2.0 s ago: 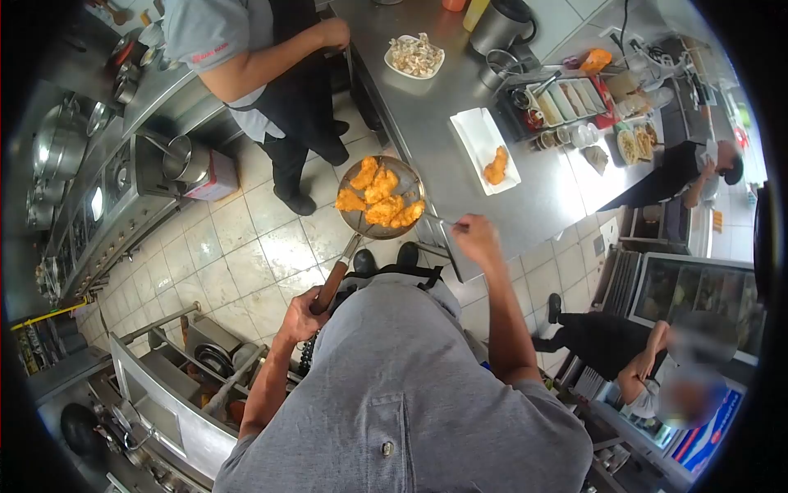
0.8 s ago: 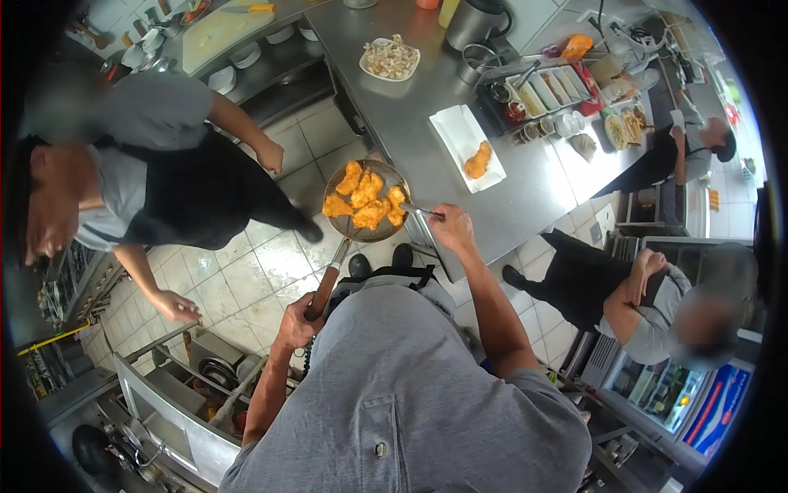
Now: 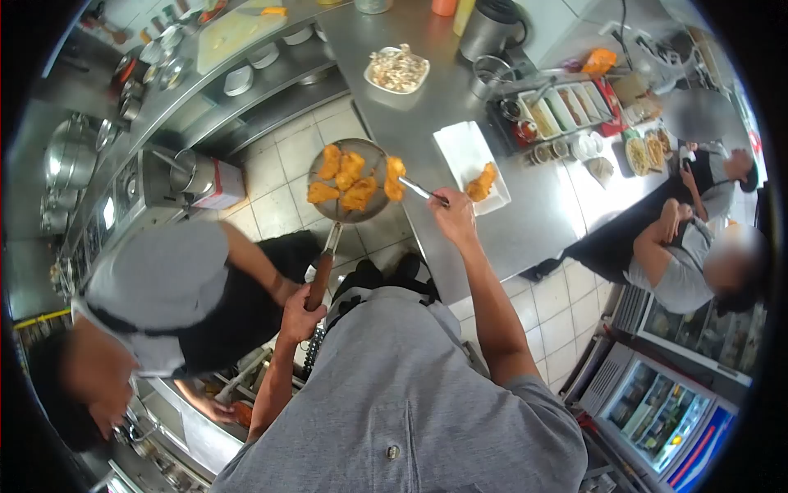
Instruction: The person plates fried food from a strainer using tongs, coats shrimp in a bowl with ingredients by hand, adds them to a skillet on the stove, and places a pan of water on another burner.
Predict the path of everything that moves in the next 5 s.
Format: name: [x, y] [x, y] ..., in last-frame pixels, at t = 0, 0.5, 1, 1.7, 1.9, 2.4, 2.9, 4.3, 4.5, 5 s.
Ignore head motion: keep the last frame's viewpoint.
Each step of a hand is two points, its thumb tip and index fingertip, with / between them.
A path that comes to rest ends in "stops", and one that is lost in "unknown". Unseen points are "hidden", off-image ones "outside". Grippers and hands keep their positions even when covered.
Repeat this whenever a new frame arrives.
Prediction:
wire strainer with wooden handle: [348, 187] [333, 147] [316, 115] [300, 110] [299, 110] [310, 111] [326, 109] [324, 110] [329, 107] [319, 106]
metal tongs: [421, 191] [493, 183] [480, 184] [443, 145] [345, 125] [354, 130] [482, 174] [428, 130] [478, 159] [348, 49]
golden fried piece: [394, 177] [477, 182] [474, 178] stops
golden fried piece: [358, 194] [339, 154] [322, 124] [310, 119] [308, 121] [343, 118] [471, 162] hidden [469, 166] [469, 166]
golden fried piece: [350, 169] [328, 138] [320, 111] [312, 106] [313, 106] [319, 106] [338, 105] [424, 124] [473, 159] [376, 74]
golden fried piece: [330, 161] [312, 131] [306, 101] [296, 94] [295, 94] [304, 94] [322, 91] [321, 97] [327, 94] [319, 93]
golden fried piece: [323, 192] [309, 156] [295, 119] [280, 111] [277, 111] [286, 112] [302, 107] [299, 108] [304, 104] [294, 105]
left hand: [323, 308]/[320, 288] [315, 255]/[313, 244] [273, 203]/[275, 195] [250, 195]/[255, 184] [245, 199]/[249, 188] [250, 202]/[257, 188] [256, 195]/[264, 182] stops
right hand: [433, 199]/[436, 197] [500, 196]/[500, 202] [479, 192]/[481, 202] [438, 161]/[447, 164] [355, 135]/[364, 134] [365, 145]/[369, 145] [493, 182]/[495, 187] [432, 141]/[436, 144] [484, 169]/[486, 177] unknown

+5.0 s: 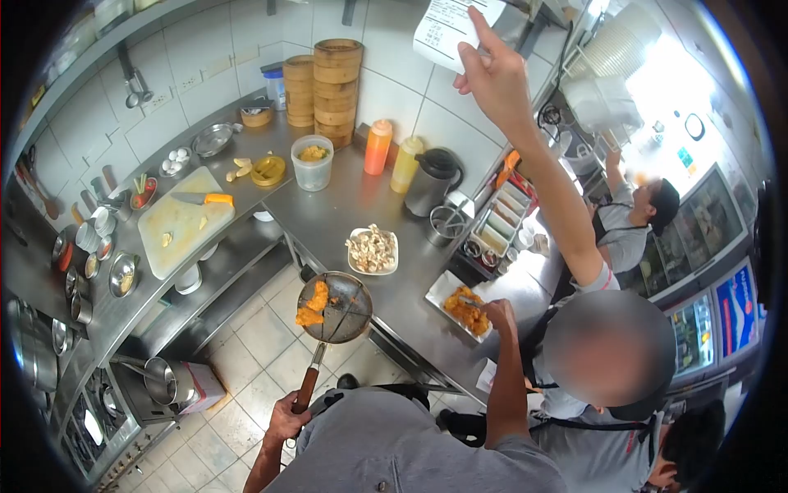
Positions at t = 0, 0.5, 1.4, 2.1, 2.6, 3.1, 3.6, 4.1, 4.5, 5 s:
wire strainer with wooden handle: [334, 312] [330, 315] [290, 317] [310, 312] [321, 303] [322, 303] [336, 311] [343, 322] [345, 324] [353, 327]
metal tongs: [473, 304] [483, 303] [312, 310] [338, 301] [461, 293] [461, 285] [334, 330] [347, 326] [380, 322] [467, 282]
golden fried piece: [319, 296] [318, 298] [275, 302] [323, 292] [453, 292] stops
golden fried piece: [308, 317] [307, 318] [271, 326] [287, 323] [294, 314] [297, 313] [310, 321] [321, 311] [350, 312] [445, 286]
left hand: [311, 413]/[307, 396] [309, 416]/[305, 400] [298, 427]/[288, 410] [304, 423]/[297, 405] [302, 409]/[299, 396] [309, 410]/[303, 395] [337, 420]/[326, 403] [349, 429]/[336, 412] [348, 429]/[339, 413] [353, 432]/[343, 419]
right hand: [458, 37]/[467, 2] [494, 280]/[502, 275] [337, 307]/[341, 305] [359, 303]/[359, 301] [472, 294]/[476, 299] [473, 282]/[478, 283] [345, 332]/[348, 339] [353, 329]/[353, 336] [395, 325]/[395, 329] [475, 276]/[479, 280]

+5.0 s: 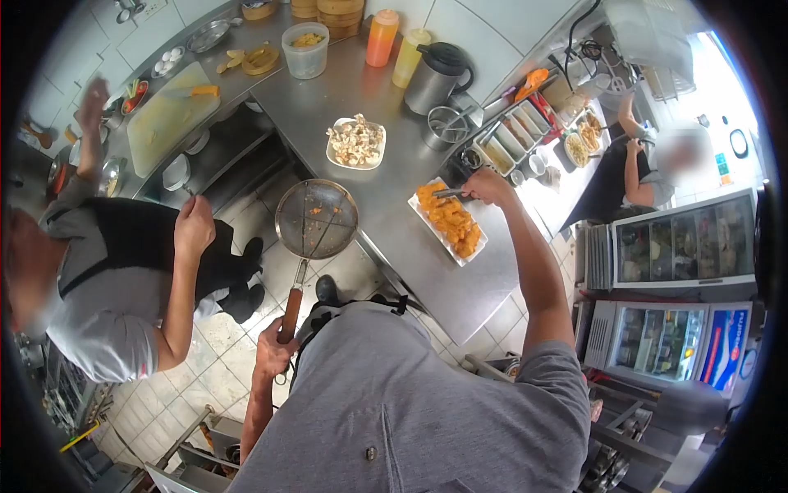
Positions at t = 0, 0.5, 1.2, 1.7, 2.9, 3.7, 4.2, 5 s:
wire strainer with wooden handle: [315, 224] [320, 272] [308, 321] [268, 344] [203, 395] [179, 393] [179, 402] [126, 419]
metal tongs: [449, 192] [480, 120] [469, 137] [443, 147] hidden hidden hidden hidden
left hand: [297, 342]/[291, 327] [321, 386]/[311, 371] [310, 386]/[315, 386] [279, 375]/[285, 377] [221, 411]/[223, 415] [197, 411]/[200, 414] [198, 422]/[200, 423] [137, 428]/[143, 432]
right hand: [465, 189]/[470, 195] [487, 127]/[489, 122] [485, 134]/[482, 120] [343, 311]/[335, 303] outside [136, 346]/[134, 339] [293, 358]/[297, 363] [119, 373]/[121, 373]

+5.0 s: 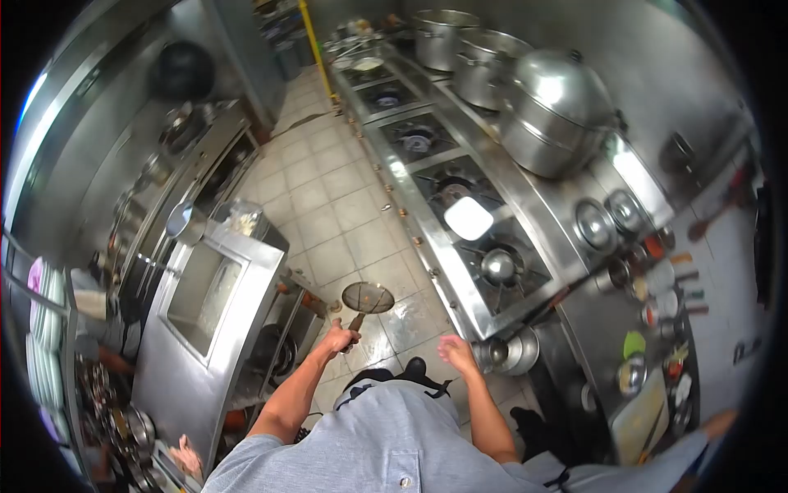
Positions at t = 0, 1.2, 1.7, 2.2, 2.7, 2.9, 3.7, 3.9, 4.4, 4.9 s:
wire strainer with wooden handle: [367, 299] [316, 100] [315, 30] [399, 10] [402, 18] [391, 16] [387, 8] [398, 12] [381, 13] [379, 9]
left hand: [357, 335]/[343, 322] [295, 204]/[292, 204] [282, 185]/[285, 190] [277, 106]/[276, 109] [295, 85]/[295, 88] [291, 91]/[290, 94] [304, 71]/[304, 72] stops
right hand: [443, 345]/[440, 340] [334, 129]/[335, 133] [329, 51]/[328, 53] [391, 30]/[397, 30] [386, 36]/[389, 37] [376, 31]/[378, 31] [366, 23]/[371, 24] [375, 30]/[382, 28] [366, 26]/[366, 26] [365, 21]/[365, 22]

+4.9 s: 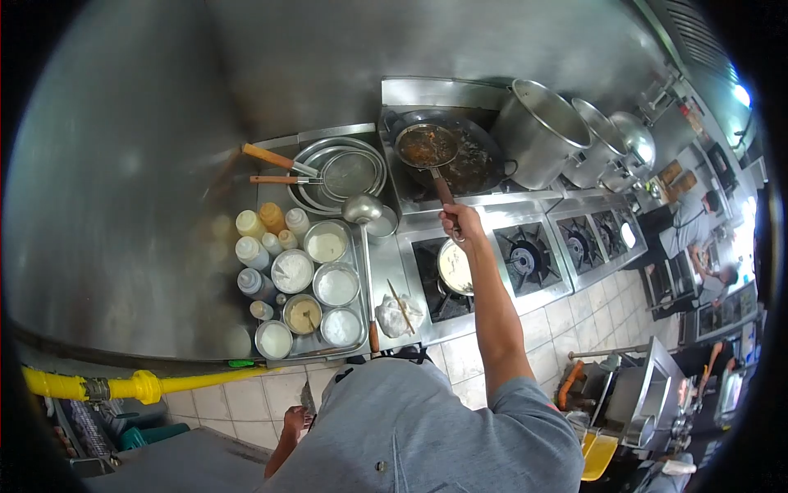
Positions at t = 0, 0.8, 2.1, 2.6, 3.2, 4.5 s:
wire strainer with wooden handle: [427, 148] [498, 137] [463, 131] [482, 150] [438, 152] [465, 164]
left hand: [307, 409]/[306, 406] [314, 405]/[310, 410] [311, 400]/[312, 402] [310, 399]/[312, 399] [313, 400]/[314, 398] [309, 395]/[310, 390]
right hand: [447, 205]/[449, 208] [514, 201]/[516, 196] [485, 195]/[485, 195] [502, 214]/[501, 214] [464, 213]/[465, 214] [497, 225]/[497, 228]

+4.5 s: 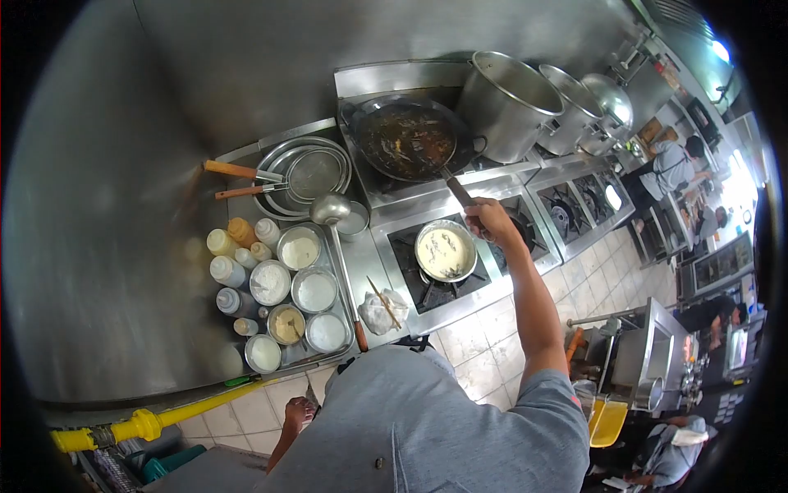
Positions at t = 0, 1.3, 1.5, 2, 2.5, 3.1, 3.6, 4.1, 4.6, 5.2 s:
wire strainer with wooden handle: [426, 149] [574, 214] [631, 323] [653, 429] [601, 427] [602, 420] [605, 410] [570, 298] [469, 120] [416, 132]
brass stove gas knob: hidden hidden [469, 311] [469, 311] [469, 311] [473, 310] [480, 311] [513, 316] hidden hidden
left hand: [308, 402]/[308, 397] [319, 387]/[318, 386] [359, 392]/[356, 387] [450, 397]/[446, 388] [465, 325]/[461, 331] [457, 311]/[464, 306] [463, 310]/[465, 310] [460, 387]/[454, 386] [409, 437]/[404, 398] [401, 405]/[398, 363]
right hand: [468, 210]/[468, 213] [546, 307]/[540, 309] [587, 387]/[586, 378] [607, 440]/[622, 443] [562, 450]/[562, 452] [560, 454]/[564, 455] [567, 440]/[570, 441] [553, 383]/[548, 385] [498, 192]/[501, 179] [448, 189]/[448, 193]

